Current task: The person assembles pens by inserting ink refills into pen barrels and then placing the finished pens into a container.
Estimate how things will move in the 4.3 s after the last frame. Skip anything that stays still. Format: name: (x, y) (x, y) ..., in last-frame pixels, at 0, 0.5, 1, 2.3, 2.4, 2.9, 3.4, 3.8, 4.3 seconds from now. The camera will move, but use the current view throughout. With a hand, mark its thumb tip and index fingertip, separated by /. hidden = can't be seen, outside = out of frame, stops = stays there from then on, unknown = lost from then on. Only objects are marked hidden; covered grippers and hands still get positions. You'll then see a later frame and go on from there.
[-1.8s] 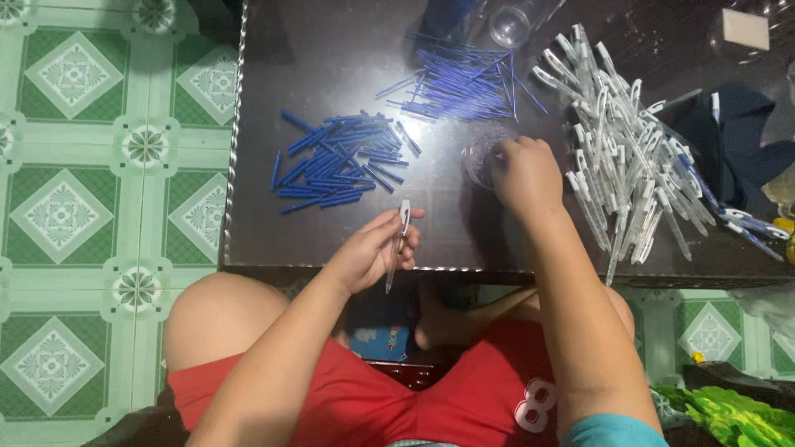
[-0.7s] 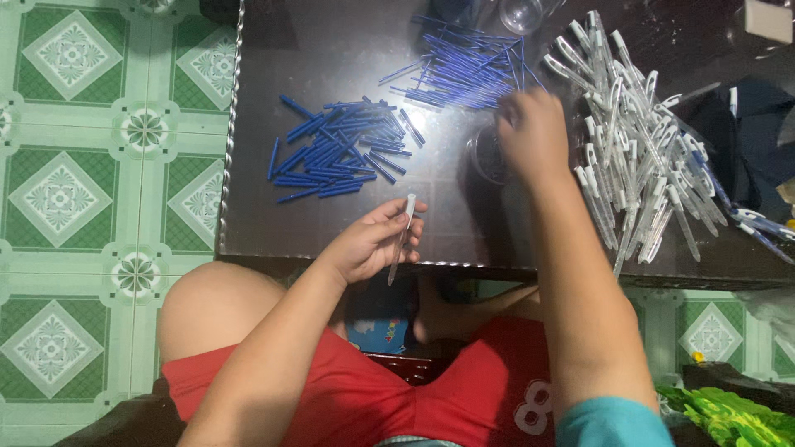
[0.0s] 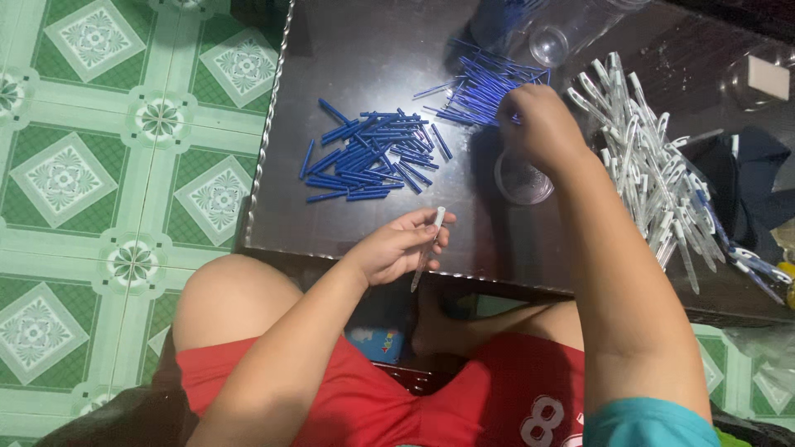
clear pen barrel with white clip: (427, 248) (418, 264) (422, 272) (418, 269) (417, 270) (419, 268) stops
thin blue ink refill: (501, 115) (469, 206) (435, 223) (424, 218) stops
small metal spring: hidden hidden hidden hidden hidden (542, 188) (464, 244) (457, 246) (456, 243)
left hand: (436, 228)/(452, 217) (440, 226)/(450, 230) (453, 245)/(453, 244) (446, 241)/(452, 237) (447, 240)/(452, 237) (448, 236)/(452, 232) stops
right hand: (502, 120)/(505, 113) (467, 207)/(487, 156) (531, 193)/(529, 180) (545, 207)/(535, 203) (541, 210)/(536, 202) (536, 192)/(543, 186) (469, 252)/(466, 237) (460, 253)/(455, 243) (461, 250)/(455, 242)

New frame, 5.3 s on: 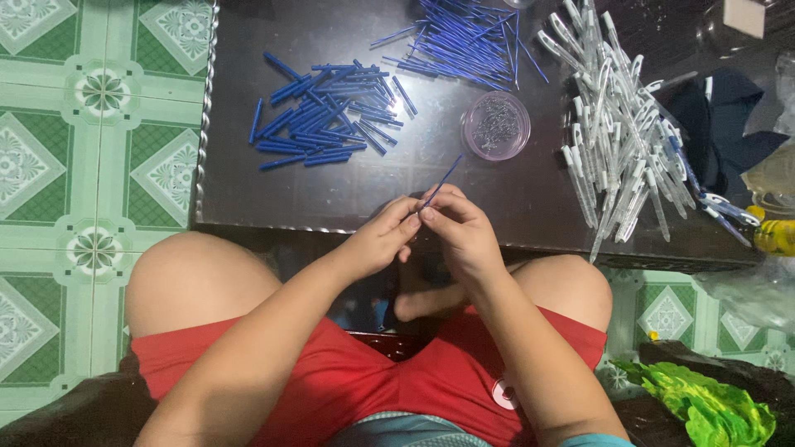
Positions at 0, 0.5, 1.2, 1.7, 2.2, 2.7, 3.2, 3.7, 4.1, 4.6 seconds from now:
clear pen barrel with white clip: (401, 236) (399, 233) (382, 219) (364, 221) (363, 220) (395, 248) (396, 250) (395, 252) (390, 250) (381, 251)
thin blue ink refill: (439, 185) (435, 184) (408, 176) (380, 171) (378, 169) (428, 219) (429, 224) (434, 225) hidden hidden
blue plastic pen tube: hidden hidden hidden hidden (381, 160) (492, 190) (486, 192) (488, 195) (424, 218) (398, 217)
left hand: (419, 214)/(434, 212) (410, 209)/(424, 208) (391, 195)/(401, 194) (373, 191)/(384, 191) (371, 187)/(382, 190) (408, 230)/(416, 238) (410, 234)/(418, 243) (413, 236)/(422, 244) (411, 223)/(427, 213) (404, 206)/(412, 185)
right hand: (421, 212)/(419, 206) (414, 227)/(410, 212) (396, 174)/(402, 170) (362, 140)/(371, 139) (395, 158)/(397, 148) (478, 194)/(487, 184) (478, 202)/(497, 172) (477, 204)/(500, 164) (437, 211)/(430, 200) (410, 224)/(400, 197)

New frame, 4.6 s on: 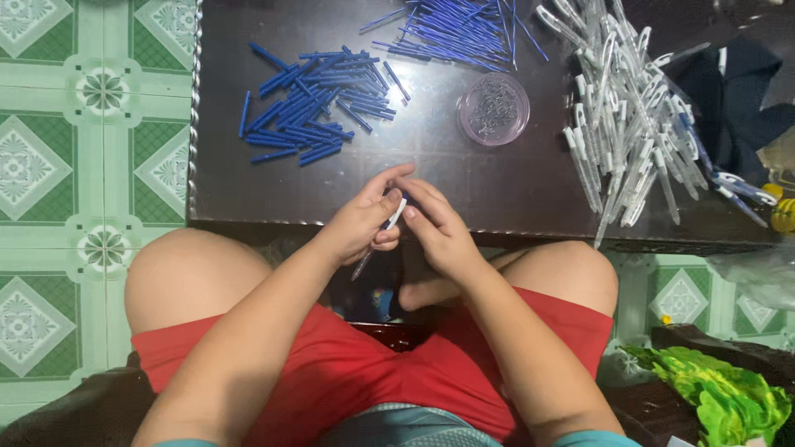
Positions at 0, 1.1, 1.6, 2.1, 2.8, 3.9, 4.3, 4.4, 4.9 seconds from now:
clear pen barrel with white clip: (379, 237) (430, 177) hidden hidden hidden hidden hidden hidden hidden
clear pen barrel with white clip: hidden hidden hidden hidden (588, 164) (387, 205) (399, 217) (400, 216) (394, 222)
thin blue ink refill: hidden hidden hidden hidden hidden hidden (455, 41) (453, 44) (448, 186)
left hand: (401, 191)/(410, 170) (404, 182)/(427, 181) (397, 173)/(432, 182) (391, 165)/(429, 176) (414, 197)/(435, 181) (388, 165)/(406, 150) (401, 187)/(415, 174) (401, 191)/(415, 176) (397, 193)/(413, 179)
right hand: (407, 209)/(396, 182) (455, 146)/(456, 136) unknown

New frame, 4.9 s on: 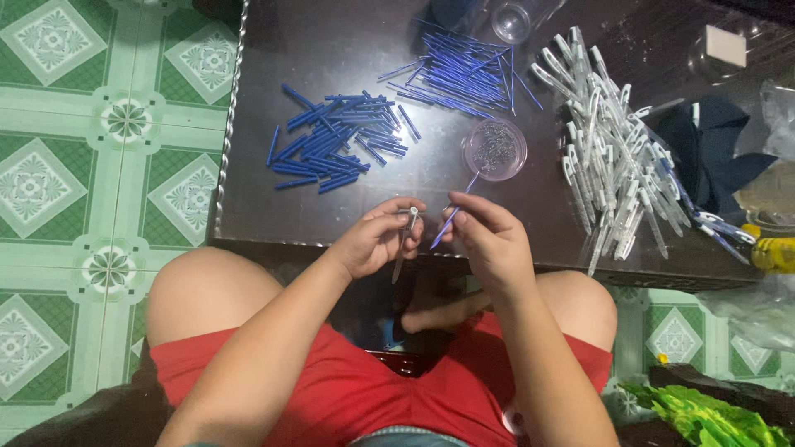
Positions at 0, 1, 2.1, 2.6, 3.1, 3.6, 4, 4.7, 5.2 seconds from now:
clear pen barrel with white clip: (404, 243) (380, 313) (392, 278) (384, 272) (365, 287) (363, 285) (364, 284) (371, 303) (377, 299)
thin blue ink refill: (455, 211) (450, 267) (445, 241) (424, 239) (372, 213) (373, 211) (368, 208) (385, 236) (386, 232)
small metal spring: hidden hidden hidden hidden hidden hidden (524, 136) (462, 221) (416, 283)
left hand: (407, 218)/(422, 205) (400, 284)/(413, 273) (411, 261)/(420, 252) (408, 257)/(415, 254) (368, 230)/(377, 236) (369, 227)/(379, 233) (361, 223)/(377, 231) (388, 246)/(392, 253) (390, 241)/(399, 248)
right hand: (457, 221)/(464, 190) (446, 282)/(487, 232) (438, 250)/(481, 209) (428, 248)/(447, 205) (508, 160)/(506, 140) (516, 154)/(513, 143) (523, 141)/(529, 136) (499, 205)/(496, 195) (422, 291)/(422, 276)

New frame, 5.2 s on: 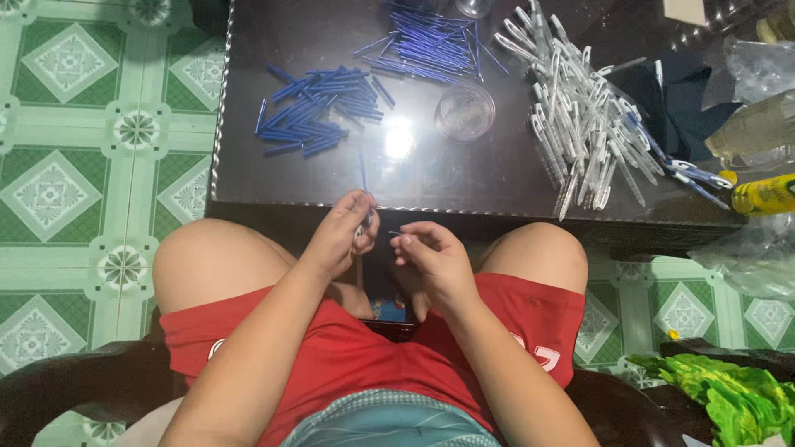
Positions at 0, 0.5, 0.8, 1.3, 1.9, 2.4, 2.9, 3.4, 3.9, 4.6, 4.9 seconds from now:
clear pen barrel with white clip: (359, 251) (365, 261) (365, 264) (358, 255) (364, 259) (362, 261) (364, 264) (367, 265) (364, 255) (381, 254) (380, 247)
thin blue ink refill: (364, 186) (359, 183) (369, 192) (350, 187) (348, 182) (346, 184) (348, 186) (354, 187) (369, 192) (423, 188) (414, 201)
small metal spring: (395, 232) (380, 224) (382, 224) (385, 218) (381, 217) (379, 220) (381, 221) (378, 221) (388, 216) hidden hidden
left hand: (368, 194)/(378, 201) (364, 194)/(373, 202) (372, 205)/(381, 209) (356, 192)/(364, 194) (355, 192)/(362, 194) (354, 191)/(361, 192) (354, 192)/(362, 193) (361, 194)/(367, 196) (382, 206)/(386, 207) (393, 240)/(396, 198) (399, 241)/(393, 218)
right hand: (401, 238)/(401, 227) (385, 226)/(382, 216) (383, 227)/(384, 217) (394, 221)/(398, 215) (388, 221)/(393, 216) (386, 223)/(391, 218) (387, 222)/(391, 219) (385, 225)/(390, 220) (387, 221)/(395, 217) (400, 216)/(405, 205) (398, 228)/(403, 217)

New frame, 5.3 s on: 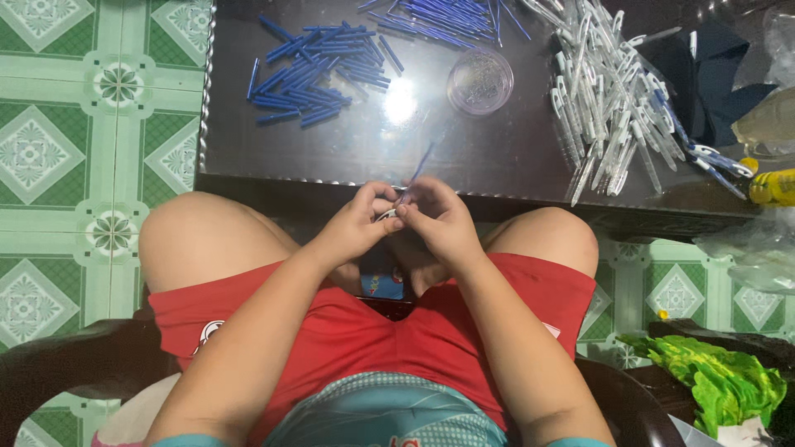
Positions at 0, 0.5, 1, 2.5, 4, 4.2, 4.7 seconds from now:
clear pen barrel with white clip: (383, 225) (377, 225) (339, 207) (367, 209) (373, 213) stops
thin blue ink refill: (419, 171) (412, 183) (346, 142) (407, 174) (411, 185) (413, 186) hidden
blue plastic pen tube: hidden hidden hidden (446, 148) (449, 155) (457, 156) (412, 180)
left hand: (406, 222)/(399, 196) (389, 202)/(397, 195) (337, 157)/(346, 160) (381, 188)/(391, 188) (391, 206)/(398, 195) (388, 199)/(400, 190) (381, 210)/(398, 198)
right hand: (398, 208)/(404, 182) (395, 208)/(387, 199) (380, 130)/(371, 99) (437, 150)/(437, 147) (439, 157)/(451, 134) (451, 155)/(466, 131) (422, 165)/(408, 155)

